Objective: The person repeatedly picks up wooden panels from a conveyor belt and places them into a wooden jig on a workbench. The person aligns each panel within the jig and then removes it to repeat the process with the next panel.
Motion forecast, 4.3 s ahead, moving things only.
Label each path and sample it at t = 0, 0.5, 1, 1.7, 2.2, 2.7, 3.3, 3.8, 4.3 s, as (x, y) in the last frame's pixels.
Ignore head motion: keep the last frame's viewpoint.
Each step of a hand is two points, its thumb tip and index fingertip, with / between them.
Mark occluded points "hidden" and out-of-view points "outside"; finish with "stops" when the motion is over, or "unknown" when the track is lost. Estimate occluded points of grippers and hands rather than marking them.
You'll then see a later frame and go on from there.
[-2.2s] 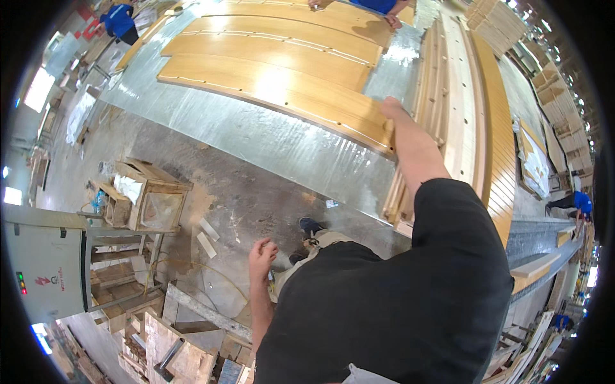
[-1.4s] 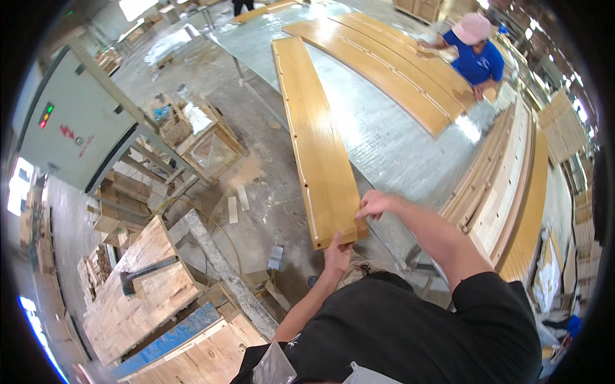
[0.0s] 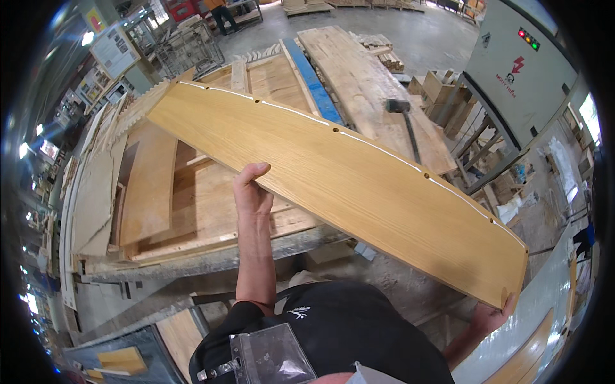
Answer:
smooth varnished wooden panel with glue line: (322, 173) (258, 126) (248, 117) (250, 126) (248, 131) (247, 137) (248, 146) (242, 129) (242, 129)
left hand: (262, 167)/(262, 146) (239, 106)/(243, 103) (245, 84)/(244, 86) (251, 100)/(244, 98) (231, 178)/(222, 170) (272, 332)/(267, 331) (277, 364)/(266, 363) outside outside
right hand: (514, 295)/(511, 278) (396, 307)/(391, 303) (293, 233)/(284, 236) (268, 222)/(284, 231) (253, 198)/(268, 182) (245, 188)/(256, 176) (245, 178)/(252, 180) outside outside

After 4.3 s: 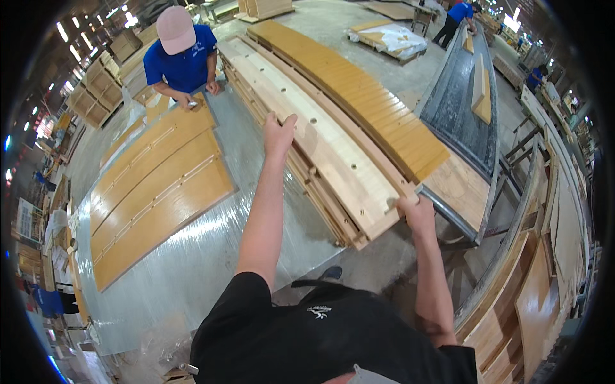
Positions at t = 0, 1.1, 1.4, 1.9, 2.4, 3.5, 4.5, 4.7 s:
ribbed yellow wooden panel with pale underside: (306, 125) (472, 141) (563, 176) hidden hidden outside outside outside
left hand: (295, 114)/(278, 113) (428, 68)/(429, 63) (576, 136)/(571, 119) unknown
right hand: (400, 198)/(402, 194) (488, 348)/(503, 337) (516, 338)/(541, 340) unknown

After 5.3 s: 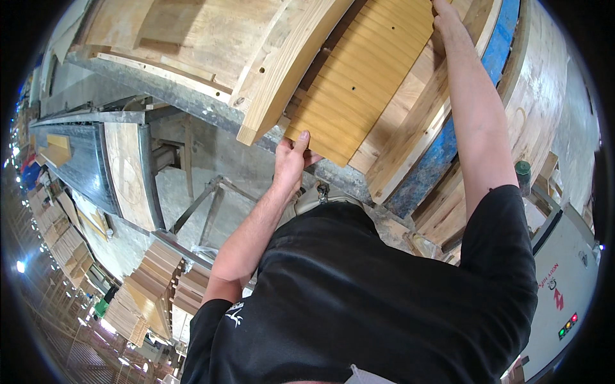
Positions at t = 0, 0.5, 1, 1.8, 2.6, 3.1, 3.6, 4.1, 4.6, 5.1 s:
ribbed yellow wooden panel with pale underside: (384, 46) (383, 46) (381, 46) (405, 2) (400, 24) (398, 24) (406, 16) stops
left hand: (305, 131)/(308, 129) (303, 125)/(306, 123) (303, 135)/(302, 132) (306, 133)/(304, 122) (320, 115)/(326, 116) (317, 114)/(322, 118) (316, 117)/(319, 111) (317, 120)/(318, 116) (320, 124)/(322, 123) (320, 123)/(321, 121)
right hand: outside outside outside outside/(433, 0) (486, 235)/(490, 246) (489, 231)/(485, 239) stops

